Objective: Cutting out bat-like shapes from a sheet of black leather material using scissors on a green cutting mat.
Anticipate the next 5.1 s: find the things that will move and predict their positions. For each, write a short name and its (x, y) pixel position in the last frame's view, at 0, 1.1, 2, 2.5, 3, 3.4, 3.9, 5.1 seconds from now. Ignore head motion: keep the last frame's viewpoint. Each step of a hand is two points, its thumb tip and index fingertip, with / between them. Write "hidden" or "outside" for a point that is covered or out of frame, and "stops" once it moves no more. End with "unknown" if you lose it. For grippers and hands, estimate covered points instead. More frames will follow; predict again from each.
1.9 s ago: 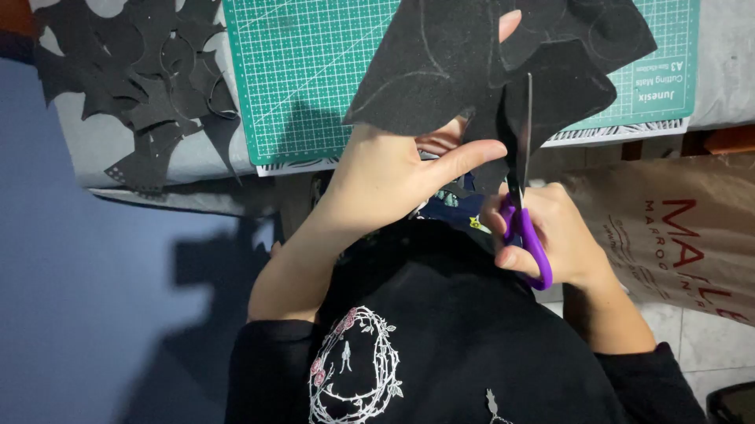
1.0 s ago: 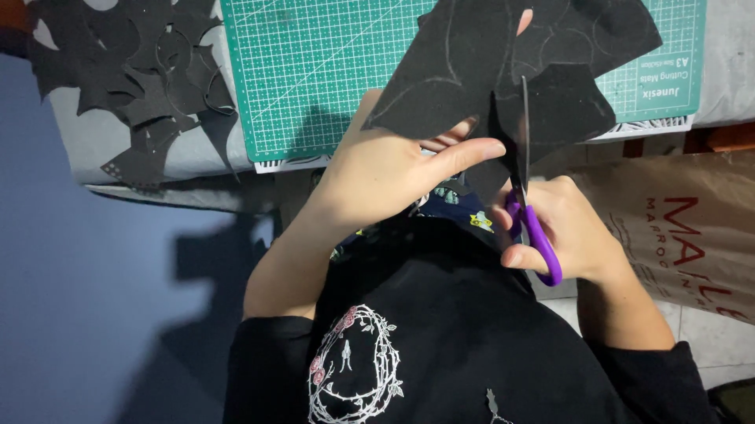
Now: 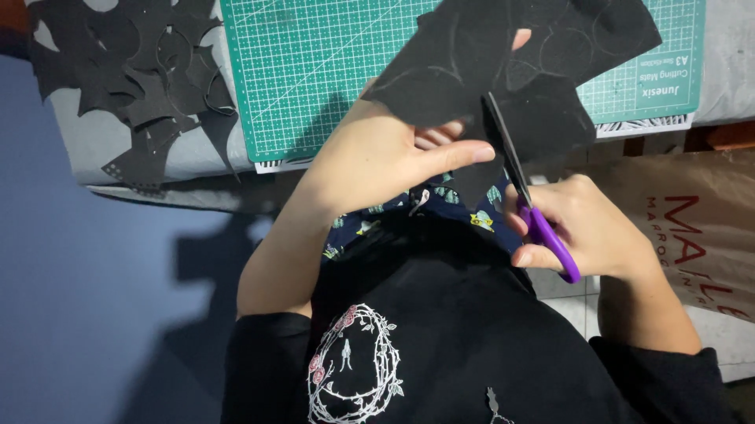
purple-handled scissors: (524, 197) (627, 116) (602, 200) (537, 160) (549, 154) (550, 156) (551, 155) (538, 178)
black leather piece with petal-shaped lobes: (478, 100) (494, 124) (509, 109) (517, 118) (528, 125) (531, 123) (523, 130) (511, 143)
left hand: (481, 154)/(458, 150) (488, 170)/(481, 156) (491, 124)/(491, 118) (516, 132)/(516, 114) (529, 141)/(514, 113) (529, 141)/(518, 121) (521, 144)/(519, 119) (511, 144)/(506, 156)
right hand: (507, 265)/(530, 239) (545, 142)/(549, 141) (537, 258)/(535, 229) (477, 238)/(494, 217) (479, 217)/(495, 201) (507, 229)/(518, 217) (485, 217)/(503, 200) (510, 240)/(516, 218)

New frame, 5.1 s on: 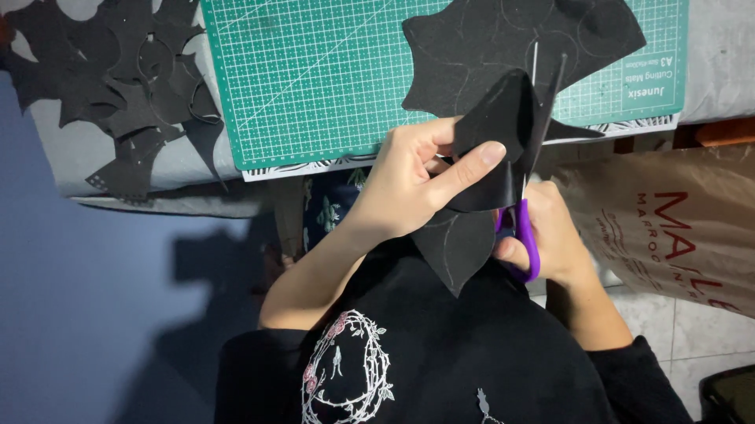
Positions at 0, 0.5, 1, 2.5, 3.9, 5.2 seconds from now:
purple-handled scissors: (523, 188) (527, 187) (524, 185) (531, 197) (562, 155) (504, 211)
black leather piece with petal-shaped lobes: (493, 159) (490, 160) (484, 173) (475, 191) (460, 231) (410, 160)
left hand: (493, 161)/(488, 172) (492, 163)/(493, 170) (497, 144)/(491, 156) (497, 167)/(463, 188) (484, 213)/(461, 205) (466, 159)/(492, 137)
right hand: (496, 253)/(503, 227) (496, 251)/(506, 233) (498, 253)/(495, 226) (503, 268)/(520, 246) (505, 194)/(511, 184) (478, 287)/(477, 247)

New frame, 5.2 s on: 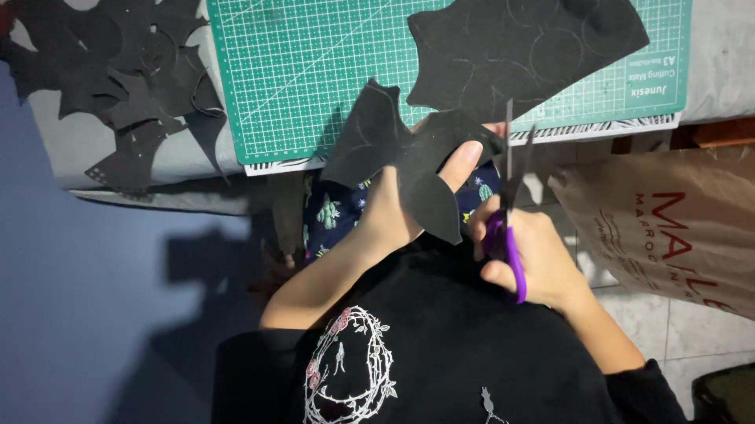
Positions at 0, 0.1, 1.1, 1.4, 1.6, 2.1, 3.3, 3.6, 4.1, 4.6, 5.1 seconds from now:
purple-handled scissors: (506, 206) (504, 212) (498, 224) (523, 228) (549, 158) (525, 207) (497, 200) (494, 200) (493, 196) (497, 201) (499, 197)
black leather piece with petal-shaped lobes: (413, 153) (413, 154) (411, 184) (408, 171) (433, 136) (438, 86) (455, 86) (459, 86) (461, 88) (460, 92) (460, 97)
left hand: (470, 152)/(497, 131) (470, 158)/(480, 150) (462, 185)/(467, 182) (457, 191)/(462, 195) (468, 202)/(453, 183) (458, 150)/(432, 75) (475, 159)/(460, 97) (476, 158)/(451, 81) (480, 164)/(451, 104) (482, 164)/(448, 82) (476, 162)/(444, 106)
right hand: (480, 282)/(479, 242) (482, 288)/(479, 248) (479, 286)/(495, 272) (498, 275)/(505, 265) (492, 197)/(497, 188) (527, 287)/(505, 252) (469, 271)/(481, 235) (464, 266)/(476, 243) (463, 265)/(465, 235) (465, 268)/(476, 246) (471, 264)/(483, 241)

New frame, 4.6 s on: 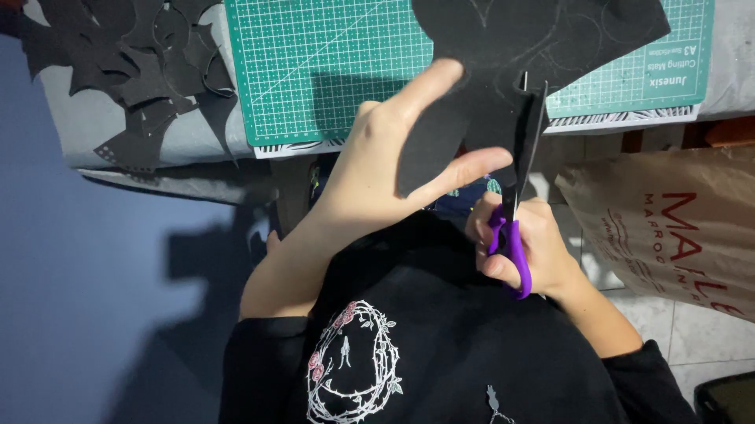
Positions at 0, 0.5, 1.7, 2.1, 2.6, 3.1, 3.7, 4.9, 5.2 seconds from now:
purple-handled scissors: (513, 203) (517, 198) (527, 201) (525, 199) (524, 196) (516, 194) (521, 188) (523, 176) (521, 175)
black leather piece with petal-shaped lobes: (486, 88) (486, 94) (490, 107) (492, 107) (498, 106) (492, 114) (517, 116) (543, 116) (540, 115)
left hand: (505, 163)/(474, 78) (498, 161)/(469, 103) (495, 182)/(466, 123) (497, 154)/(494, 54) (499, 159)/(504, 54) (487, 163)/(502, 42) (494, 138)/(520, 29) (525, 136)/(518, 137) (533, 144)/(520, 124)
right hand: (479, 269)/(488, 247) (486, 265)/(497, 242) (503, 277)/(524, 252) (507, 274)/(520, 247) (499, 269)/(519, 245) (487, 261)/(513, 235) (488, 250)/(506, 229) (477, 208)/(483, 195) (478, 214)/(480, 188)

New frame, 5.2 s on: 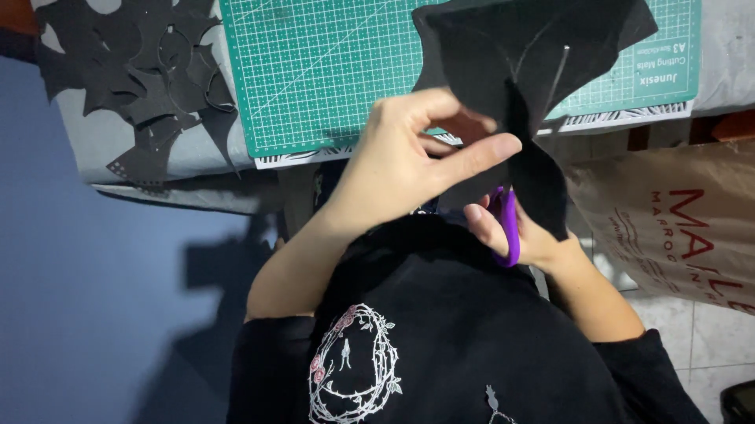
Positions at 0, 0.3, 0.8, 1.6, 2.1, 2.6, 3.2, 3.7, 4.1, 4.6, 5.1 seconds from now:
purple-handled scissors: (514, 177) (526, 170) (527, 166) (528, 160) (527, 160) (528, 161) (527, 161) (522, 155) (525, 154) (515, 159) (516, 165)
black leather piece with petal-shaped lobes: (513, 118) (527, 116) (529, 118) (535, 125) (534, 128) (532, 131) (530, 132) (518, 131) (518, 132) (503, 135) (495, 152)
left hand: (506, 146)/(496, 127) (511, 121)/(486, 133) (514, 133)/(497, 160) (516, 133)/(498, 142) (512, 134)/(497, 136) (514, 134)/(502, 136) (511, 134)/(495, 137) (502, 131)/(479, 151) (504, 132)/(476, 156) (494, 124)/(471, 154) (497, 133)/(473, 162)
right hand: (473, 216)/(475, 190) (469, 209)/(471, 187) (472, 204)/(472, 186) (468, 208)/(476, 201) (469, 213)/(480, 204) (477, 214)/(479, 185) (468, 206)/(478, 211) (466, 210)/(467, 201) (469, 208)/(469, 172) (468, 216)/(462, 206) (474, 218)/(471, 203)

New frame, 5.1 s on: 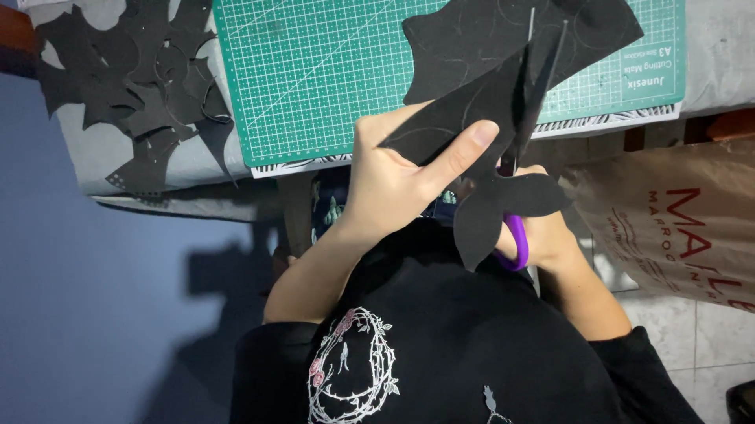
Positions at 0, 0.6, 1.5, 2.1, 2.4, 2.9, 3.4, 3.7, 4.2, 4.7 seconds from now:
purple-handled scissors: (511, 165) (518, 171) (524, 183) (514, 200) (511, 202) (581, 148) (594, 141) (575, 138) (510, 196) (512, 195)
black leather piece with petal-shaped lobes: (486, 153) (479, 165) (473, 178) (467, 185) (464, 186) (470, 193) (467, 133) (433, 122) (431, 95) (436, 95)
left hand: (487, 134)/(465, 163) (486, 134)/(457, 170) (490, 153)/(446, 190) (486, 173)/(469, 195) (487, 179)/(458, 211) (483, 192)/(471, 189) (488, 200)/(478, 169) (478, 156)/(459, 146) (472, 138)/(470, 118) (476, 141)/(476, 110)
right hand: (470, 219)/(467, 204) (467, 223)/(495, 217) (492, 240)/(498, 222) (485, 241)/(496, 236) (475, 237)/(493, 248) (530, 179)/(519, 169) (530, 159)/(530, 158) (506, 165)/(513, 165) (491, 273)/(497, 238) (480, 263)/(498, 236)

